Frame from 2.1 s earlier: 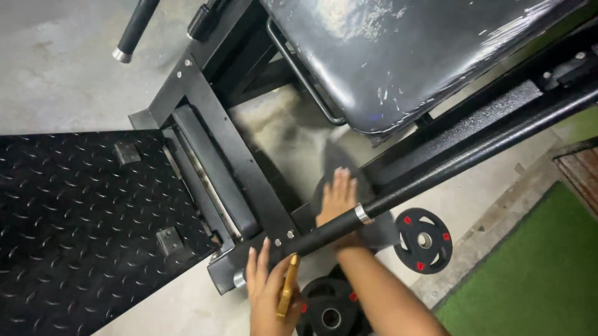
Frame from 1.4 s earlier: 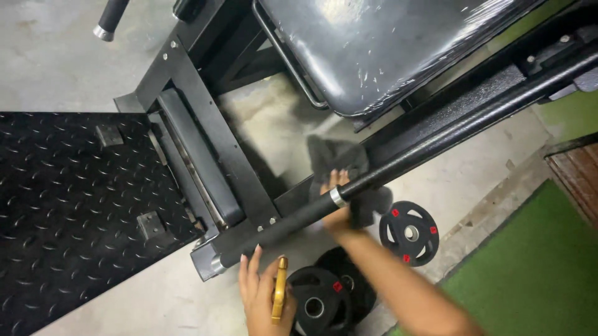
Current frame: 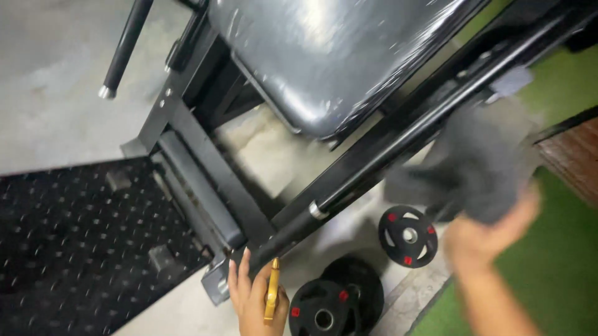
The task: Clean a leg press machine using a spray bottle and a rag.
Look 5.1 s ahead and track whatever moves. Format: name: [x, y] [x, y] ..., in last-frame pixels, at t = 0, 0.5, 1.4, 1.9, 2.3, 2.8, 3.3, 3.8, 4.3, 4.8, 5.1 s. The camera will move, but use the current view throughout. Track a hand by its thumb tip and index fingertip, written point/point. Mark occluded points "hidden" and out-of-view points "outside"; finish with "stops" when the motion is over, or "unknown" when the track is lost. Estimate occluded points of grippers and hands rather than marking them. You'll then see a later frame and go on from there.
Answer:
amber spray bottle: [274, 299] [309, 254] [237, 305] outside outside outside outside outside outside outside outside
dark gray rag: [472, 163] [398, 153] [361, 184] [289, 241] [232, 277] [218, 285] [252, 262] [219, 308] [223, 294] [197, 299] [253, 277]
left hand: [278, 292]/[272, 266] [315, 259]/[309, 214] [247, 303]/[229, 269] outside/[189, 302] outside/[154, 331] outside outside outside outside/[151, 334] outside/[156, 334] outside
right hand: [475, 191]/[522, 177] [359, 178]/[362, 175] [326, 198]/[334, 170] [251, 272]/[242, 241] [202, 301]/[199, 279] [214, 276]/[226, 266] [294, 273]/[265, 253] [267, 307]/[241, 287] [211, 303]/[201, 285] [211, 309]/[202, 305] [276, 286]/[262, 282]

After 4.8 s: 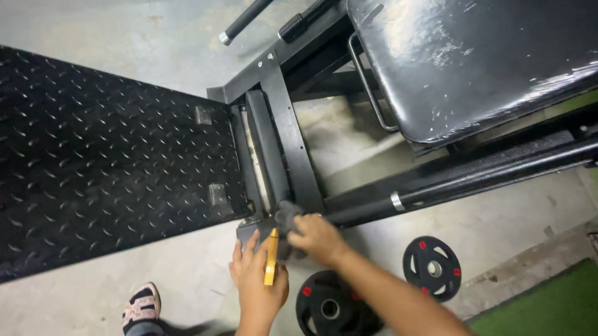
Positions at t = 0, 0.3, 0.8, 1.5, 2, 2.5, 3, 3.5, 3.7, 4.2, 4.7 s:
amber spray bottle: [273, 268] [278, 277] [301, 296] [307, 263] [304, 268] [251, 285] [248, 284] [208, 283] [204, 283] [200, 286] [189, 282]
dark gray rag: [292, 229] [362, 222] [380, 263] [377, 237] [338, 208] [309, 229] [297, 226] [238, 249] [235, 245] [250, 240] [219, 258]
left hand: [280, 269]/[272, 238] [286, 275]/[276, 243] [309, 292]/[302, 259] [312, 266]/[307, 246] [309, 274]/[304, 243] [258, 289]/[252, 262] [251, 291]/[250, 262] [213, 291]/[207, 266] [208, 291]/[204, 266] [202, 292]/[202, 265] [193, 286]/[187, 265]
right hand: [301, 241]/[294, 235] [381, 237]/[372, 229] [400, 266]/[412, 245] [376, 246]/[375, 230] [338, 224]/[346, 207] [300, 246]/[300, 238] [287, 240]/[284, 231] [232, 263]/[226, 257] [239, 266]/[234, 256] [259, 257]/[255, 245] [219, 280]/[210, 262]

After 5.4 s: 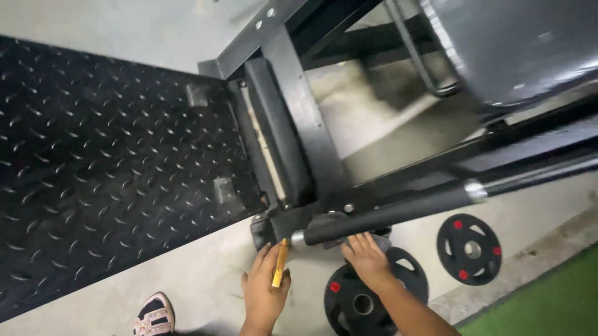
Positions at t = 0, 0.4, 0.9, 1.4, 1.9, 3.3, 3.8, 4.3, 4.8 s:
amber spray bottle: [280, 271] [325, 265] [366, 242] [411, 183] [404, 106] outside outside hidden hidden
dark gray rag: [346, 229] [437, 246] [469, 185] [452, 172] [451, 130] outside hidden outside hidden
left hand: [286, 276]/[279, 242] [333, 267]/[324, 228] [374, 248]/[347, 197] [420, 201]/[414, 136] [404, 121]/[428, 77] outside unknown
right hand: [350, 253]/[345, 245] [456, 269]/[463, 232] [475, 202]/[489, 154] [452, 156]/[472, 129] [460, 120]/[485, 105] outside unknown

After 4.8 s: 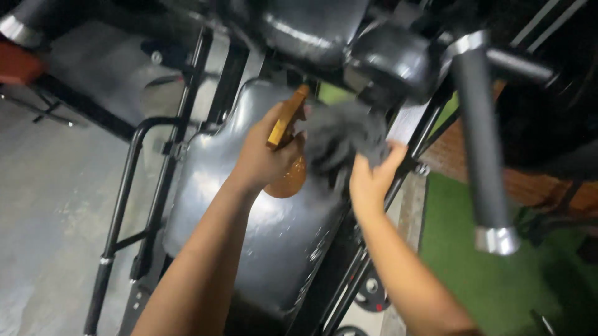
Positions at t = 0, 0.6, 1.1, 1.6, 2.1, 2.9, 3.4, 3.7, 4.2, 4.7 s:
amber spray bottle: [286, 151] [284, 43] [225, 31] [220, 4] [220, 0] outside outside outside [211, 10] [230, 74]
dark gray rag: [344, 145] [325, 148] outside outside [280, 3] outside outside outside [283, 60] [361, 49]
left hand: [304, 137]/[304, 108] [297, 8]/[290, 4] [240, 16]/outside [224, 6]/outside [224, 15]/outside [222, 5]/outside [222, 8]/outside [223, 8]/outside [215, 12]/outside [245, 56]/outside
right hand: [364, 149]/[385, 141] [341, 147]/[359, 139] outside outside [250, 4]/outside [254, 14]/outside outside outside [277, 96]/[277, 55] [319, 39]/[336, 16]

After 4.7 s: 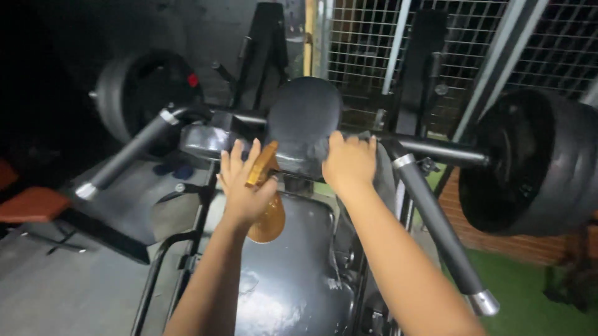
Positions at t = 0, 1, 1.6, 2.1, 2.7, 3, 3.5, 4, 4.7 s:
amber spray bottle: [265, 198] [317, 231] [324, 229] [341, 223] [345, 219] [349, 218] [301, 230] [312, 246] [328, 238]
dark gray rag: [360, 163] [373, 180] [365, 172] [381, 224] [384, 251] [391, 214] [361, 182] [379, 208] [395, 209]
left hand: [275, 183]/[258, 142] [325, 216]/[309, 176] [330, 212]/[315, 177] [351, 206]/[342, 171] [363, 196]/[358, 191] [367, 198]/[357, 180] [307, 209]/[289, 180] [318, 227]/[304, 200] [332, 218]/[320, 197]
right hand: [327, 161]/[336, 143] [349, 174]/[345, 155] [351, 184]/[346, 160] [404, 200]/[402, 201] [395, 237]/[407, 225] [390, 234]/[411, 220] [323, 172]/[326, 159] [354, 214]/[352, 211] [372, 208]/[368, 203]

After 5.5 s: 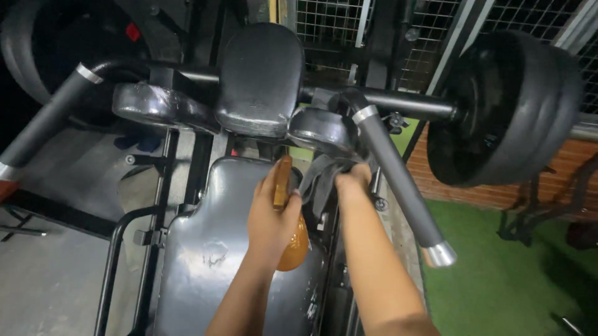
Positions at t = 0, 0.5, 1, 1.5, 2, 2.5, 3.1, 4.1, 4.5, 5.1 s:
amber spray bottle: [289, 218] [296, 238] [301, 242] [318, 246] [334, 256] [334, 268] [307, 275] [384, 313] [365, 308] [336, 278]
dark gray rag: [325, 179] [328, 174] [475, 181] [352, 150] [420, 239] [396, 174] [426, 265] [457, 288] [480, 249] [445, 218]
left hand: [295, 192]/[280, 159] [302, 209]/[283, 176] [309, 210]/[289, 165] [328, 214]/[310, 172] [352, 226]/[334, 181] [345, 234]/[329, 194] [314, 240]/[296, 202] [404, 282]/[386, 232] [381, 277]/[361, 228] [346, 245]/[326, 207]
right hand: [363, 149]/[361, 141] [353, 147]/[348, 145] [469, 224]/[523, 188] [367, 143]/[377, 99] [441, 266]/[423, 220] [354, 152]/[353, 139] [446, 265]/[480, 250] [451, 232]/[429, 237] [468, 253]/[503, 248] [392, 183]/[408, 146]

